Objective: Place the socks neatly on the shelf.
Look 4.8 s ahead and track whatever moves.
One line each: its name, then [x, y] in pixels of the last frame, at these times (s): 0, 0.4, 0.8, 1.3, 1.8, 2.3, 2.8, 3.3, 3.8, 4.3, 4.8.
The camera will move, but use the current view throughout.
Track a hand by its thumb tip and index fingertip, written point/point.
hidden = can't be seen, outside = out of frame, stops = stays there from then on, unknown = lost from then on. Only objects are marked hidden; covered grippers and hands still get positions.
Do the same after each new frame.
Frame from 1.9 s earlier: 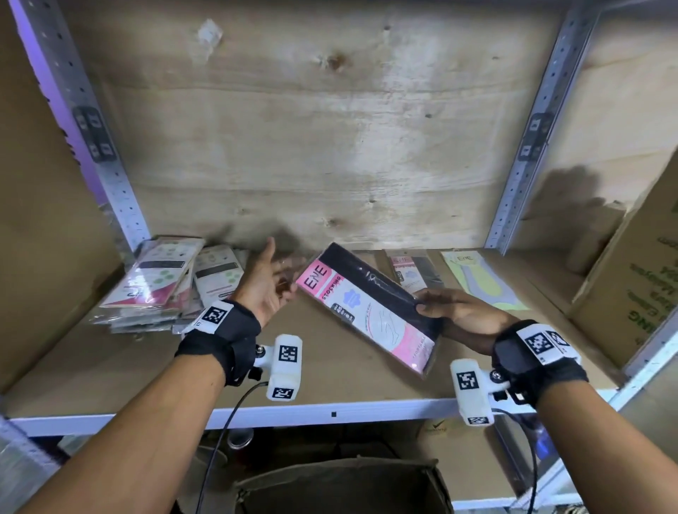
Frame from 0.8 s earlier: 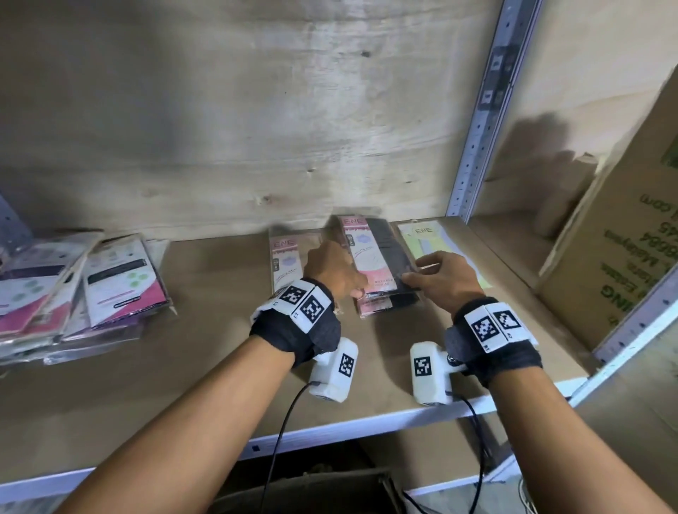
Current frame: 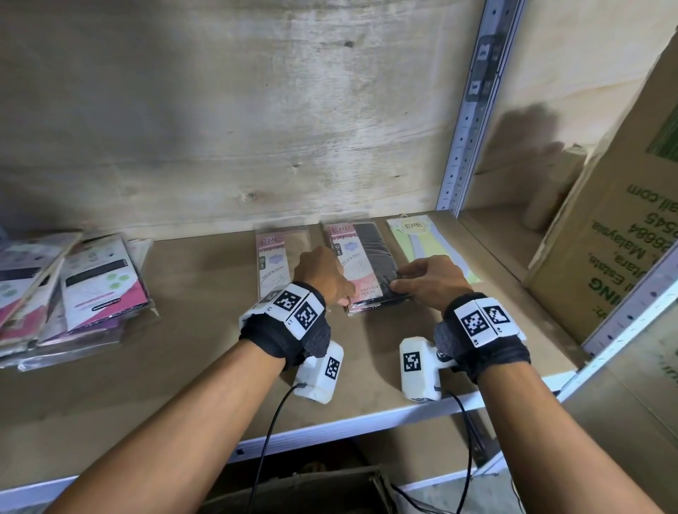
black socks pack with pink label: [101, 280] [101, 280] [101, 280] [101, 280] [95, 279] [165, 268] [230, 280] [245, 313] [247, 331] [258, 333] [258, 319]
left hand: [352, 290]/[344, 286] [342, 268]/[332, 266] [208, 260]/[208, 270] [54, 267]/[59, 282] [28, 306]/[55, 293] [129, 298]/[131, 281] [213, 297]/[223, 291] [161, 240]/[159, 234] [165, 240]/[151, 287] [171, 239]/[162, 290] [182, 258]/[183, 298]
right hand: [390, 283]/[398, 273] [391, 267]/[403, 256] [324, 283]/[325, 281] [172, 288]/[176, 288] [125, 301]/[145, 281] [195, 240]/[192, 251] [264, 319]/[274, 316] [306, 337]/[293, 324] [301, 338]/[303, 335] [314, 334]/[306, 331] [316, 316]/[307, 311]

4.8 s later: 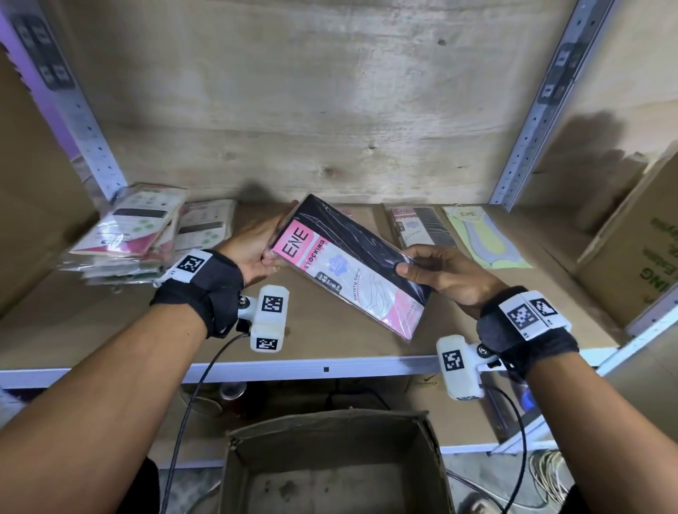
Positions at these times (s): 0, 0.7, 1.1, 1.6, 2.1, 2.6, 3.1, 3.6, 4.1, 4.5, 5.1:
black socks pack with pink label: [352, 265] [351, 257] [378, 206] [413, 204] [426, 229] stops
beige socks pack with purple label: [203, 228] [203, 228] [203, 228] [203, 228] [203, 228] [203, 228] [203, 228] [203, 228] [203, 228] [220, 236] [309, 199]
left hand: [298, 208]/[301, 238] [235, 187]/[270, 209] [366, 248]/[362, 246] [410, 245]/[400, 233] [426, 257]/[408, 244] [429, 258]/[409, 243] [351, 223]/[349, 221] [205, 197]/[211, 204] [146, 210]/[155, 212] [165, 244]/[190, 228] [291, 223]/[283, 218]
right hand: [399, 269]/[391, 264] [398, 267]/[390, 265] [406, 235]/[413, 236] [438, 228]/[448, 217] [453, 247]/[461, 234] [455, 249]/[459, 240] [432, 239]/[434, 234] [293, 238]/[289, 236] [208, 256]/[231, 254] [237, 247]/[251, 232] [366, 163]/[350, 188]

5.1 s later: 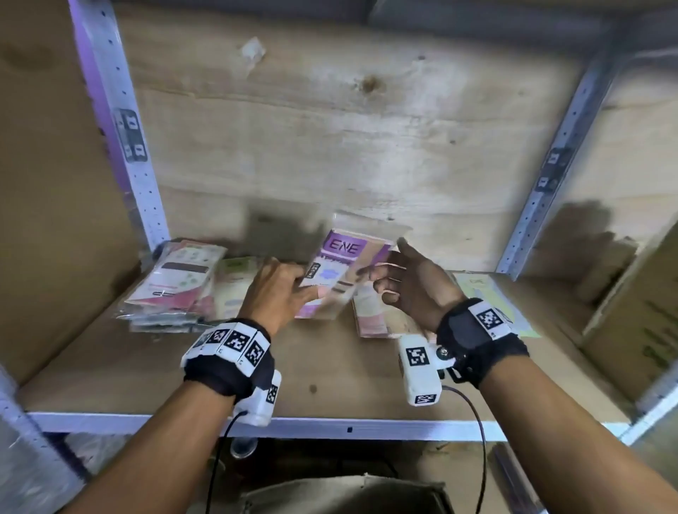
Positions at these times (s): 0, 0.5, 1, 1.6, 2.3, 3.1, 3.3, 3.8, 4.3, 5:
beige socks pack with purple label: [343, 267] [370, 310] [375, 343] [385, 345] [359, 339] [312, 296] [311, 296] [315, 298] [313, 317] [313, 317]
left hand: [327, 288]/[318, 281] [367, 311]/[361, 317] [338, 265]/[332, 266] [333, 262]/[326, 291] [300, 250]/[304, 281] [290, 317]/[286, 310] [291, 315]/[285, 306] [302, 312]/[291, 306] [268, 288]/[268, 286] [207, 273]/[214, 270]
right hand: [396, 241]/[382, 261] [385, 317]/[393, 316] [400, 338]/[388, 327] [406, 335]/[403, 332] [387, 338]/[384, 337] [322, 306]/[333, 307] [323, 308]/[337, 304] [324, 309]/[337, 301] [313, 299]/[315, 298] [244, 306]/[266, 303]

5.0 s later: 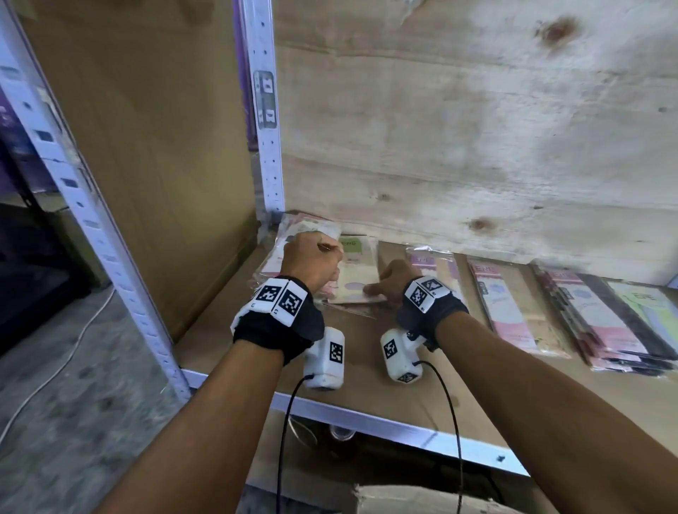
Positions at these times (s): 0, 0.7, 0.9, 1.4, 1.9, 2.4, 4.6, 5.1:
green pack of grey foot socks: [355, 269] [422, 264] [436, 264] [479, 301] [511, 319] [559, 327] outside [677, 326]
left hand: [336, 253]/[344, 251] [414, 226]/[401, 249] [433, 233]/[422, 253] [453, 276]/[458, 270] [480, 271]/[477, 272] [521, 255]/[511, 265] [672, 330]/[652, 307] [602, 267]/[594, 270]
right hand: [363, 291]/[383, 291] [453, 291]/[450, 284] [476, 305]/[469, 284] [542, 305]/[548, 295] [562, 339]/[555, 328] [636, 347]/[621, 330] outside outside

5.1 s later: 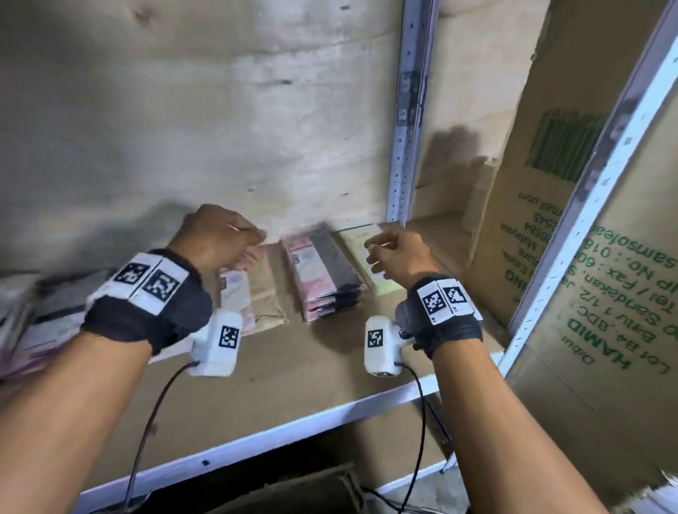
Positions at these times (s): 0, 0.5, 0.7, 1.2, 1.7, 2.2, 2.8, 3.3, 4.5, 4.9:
beige socks pack with purple label: [53, 318] [53, 318] [53, 318] [38, 324] [53, 308] [129, 264] [211, 323] [222, 357] [157, 368] [145, 359]
left hand: [261, 236]/[258, 242] [27, 296]/[38, 306] outside outside outside/[8, 302] [119, 306]/[120, 302] [191, 309]/[195, 302] [159, 276]/[163, 288] [104, 270]/[134, 295] [92, 262]/[128, 280]
right hand: [372, 249]/[365, 248] [174, 315]/[173, 318] [110, 325]/[104, 325] [51, 344]/[91, 308] [73, 293]/[76, 287] [207, 231]/[194, 257] [250, 319]/[261, 315] [264, 336]/[259, 332] [233, 330]/[230, 330] [234, 324]/[228, 324]

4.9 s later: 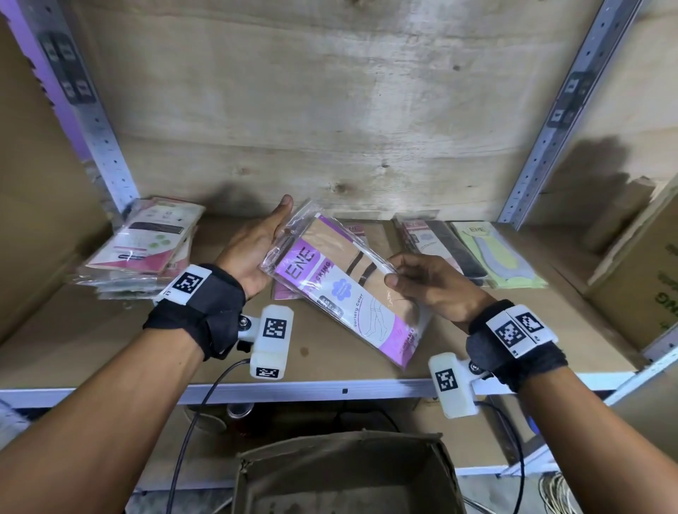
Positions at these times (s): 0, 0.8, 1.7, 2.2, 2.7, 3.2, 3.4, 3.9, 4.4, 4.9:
beige socks pack with purple label: [352, 288] [337, 238] [291, 242] [293, 249] [263, 253] stops
beige socks pack with pink label: [147, 234] [147, 234] [147, 234] [147, 234] [147, 234] [158, 235] [164, 237] [214, 239] [324, 204] [352, 240]
left hand: [295, 201]/[311, 223] [324, 262]/[324, 272] [291, 284]/[281, 277] [285, 281]/[281, 279] [187, 226]/[188, 222] [136, 236]/[129, 244] [145, 237]/[135, 245] [180, 253]/[187, 230] [297, 228]/[286, 235] [342, 245]/[341, 247]
right hand: [389, 280]/[385, 279] [366, 250]/[370, 245] [315, 267]/[331, 254] [316, 279]/[335, 253] [273, 246]/[279, 235] [178, 247]/[184, 246] [186, 255]/[193, 247] [242, 227]/[237, 227] [365, 210]/[363, 210] [364, 266]/[361, 254]

